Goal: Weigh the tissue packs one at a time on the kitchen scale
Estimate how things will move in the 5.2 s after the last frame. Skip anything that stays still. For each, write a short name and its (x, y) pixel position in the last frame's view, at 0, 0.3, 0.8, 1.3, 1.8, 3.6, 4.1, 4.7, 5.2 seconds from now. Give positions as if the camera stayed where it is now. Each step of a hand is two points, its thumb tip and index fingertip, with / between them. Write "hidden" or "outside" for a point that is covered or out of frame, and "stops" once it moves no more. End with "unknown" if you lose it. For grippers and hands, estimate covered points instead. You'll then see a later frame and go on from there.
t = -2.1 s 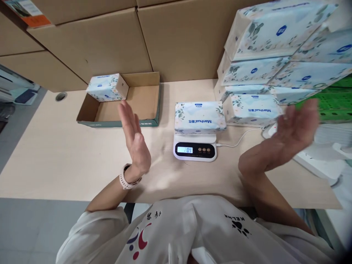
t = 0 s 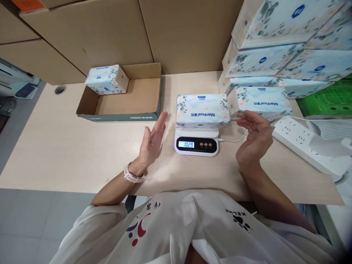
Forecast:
light blue floral tissue pack: (202, 111) (202, 111) (202, 111) (202, 111) (173, 84) (135, 79) stops
light blue floral tissue pack: (260, 103) (260, 103) (260, 103) (260, 103) (260, 103) (284, 78) (210, 104) (204, 108) (203, 111)
left hand: (145, 124)/(168, 112) (145, 124)/(169, 112) (145, 124)/(169, 111) (148, 123)/(170, 111) (139, 97)/(147, 74) (265, 66)/(254, 53) (175, 99)/(190, 94) (176, 93)/(193, 100) (180, 99)/(191, 105)
right hand: (269, 127)/(245, 112) (271, 127)/(244, 113) (270, 125)/(245, 112) (267, 121)/(238, 110) (194, 109)/(195, 84) (304, 99)/(293, 85) (239, 132)/(241, 101) (234, 128)/(226, 107) (231, 127)/(223, 109)

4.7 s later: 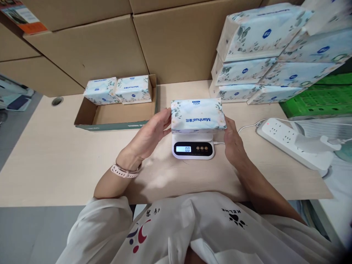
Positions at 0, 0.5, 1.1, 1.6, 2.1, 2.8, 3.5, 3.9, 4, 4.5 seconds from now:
light blue floral tissue pack: (197, 115) (197, 118) (196, 118) (196, 118) (196, 118) (196, 118) (195, 120) (176, 102) (140, 85) (98, 112)
left hand: (172, 104)/(187, 108) (176, 108)/(186, 112) (140, 91)/(153, 96) (146, 97)/(156, 101) (152, 99)/(160, 105) (159, 107)/(169, 109) (172, 117)/(178, 117) (158, 110)/(165, 108) (119, 96)/(128, 95) (97, 110)/(87, 98)
right hand: (226, 132)/(218, 113) (224, 130)/(215, 115) (257, 124)/(247, 108) (259, 125)/(246, 109) (259, 125)/(246, 109) (262, 126)/(248, 109) (245, 125)/(226, 116) (195, 121)/(201, 91) (162, 112)/(167, 73) (97, 116)/(107, 106)

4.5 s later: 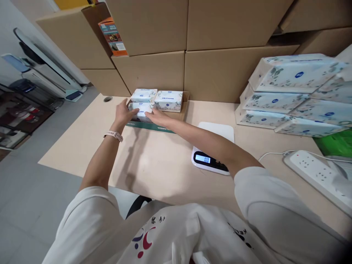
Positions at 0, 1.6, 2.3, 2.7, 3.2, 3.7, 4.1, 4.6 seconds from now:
light blue floral tissue pack: (294, 73) (248, 95) (221, 132) stops
left hand: (141, 109)/(136, 99) (224, 81)/(241, 80) (198, 121)/(202, 121) (182, 135)/(189, 134) (181, 135)/(188, 133) stops
right hand: (142, 113)/(147, 108) (268, 125)/(268, 108) (259, 145)/(253, 132) (275, 151)/(267, 136) (283, 154)/(272, 138) (282, 154)/(269, 139) (285, 154)/(271, 139) (286, 153)/(269, 139)

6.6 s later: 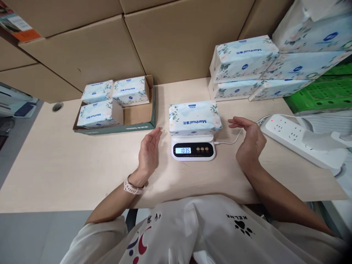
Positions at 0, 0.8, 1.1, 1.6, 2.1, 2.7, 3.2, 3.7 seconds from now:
light blue floral tissue pack: (195, 118) (195, 118) (195, 118) (195, 118) (195, 118) (191, 114) (122, 104) (129, 105)
left hand: (148, 133)/(158, 130) (144, 129)/(161, 119) (145, 121)/(164, 115) (147, 119)/(167, 119) (150, 120)/(169, 119) (158, 112)/(175, 108) (117, 103)/(104, 92) (136, 109)/(124, 96)
right hand: (253, 126)/(232, 119) (253, 126)/(223, 122) (259, 127)/(225, 120) (261, 125)/(227, 120) (260, 125)/(226, 120) (211, 126)/(209, 107) (131, 105)/(133, 87) (156, 112)/(151, 104)

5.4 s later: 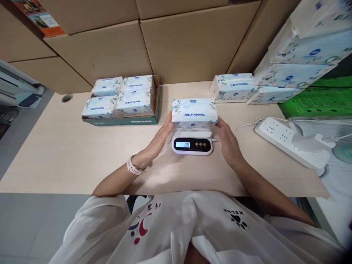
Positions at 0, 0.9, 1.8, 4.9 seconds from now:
light blue floral tissue pack: (195, 114) (133, 71) stops
left hand: (171, 119)/(169, 107) (149, 122)/(165, 120) (148, 121)/(164, 121) (220, 99)/(225, 78)
right hand: (222, 126)/(215, 116) (249, 121)/(236, 114) (258, 118)/(240, 113) (232, 98)/(234, 92)

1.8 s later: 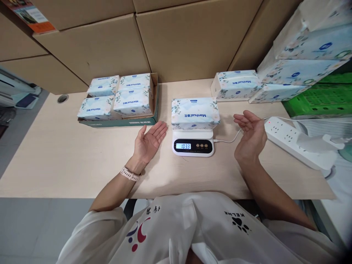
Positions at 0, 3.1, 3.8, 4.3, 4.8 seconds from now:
light blue floral tissue pack: (236, 85) (237, 83) (211, 89) (204, 99) (197, 112)
left hand: (146, 123)/(163, 121) (222, 98)/(226, 75) (204, 81)/(200, 71) (176, 88)/(192, 88) (155, 116)/(162, 113)
right hand: (263, 119)/(243, 113) (234, 96)/(236, 91) (241, 88)/(232, 92) (234, 103)/(225, 89) (250, 121)/(242, 107)

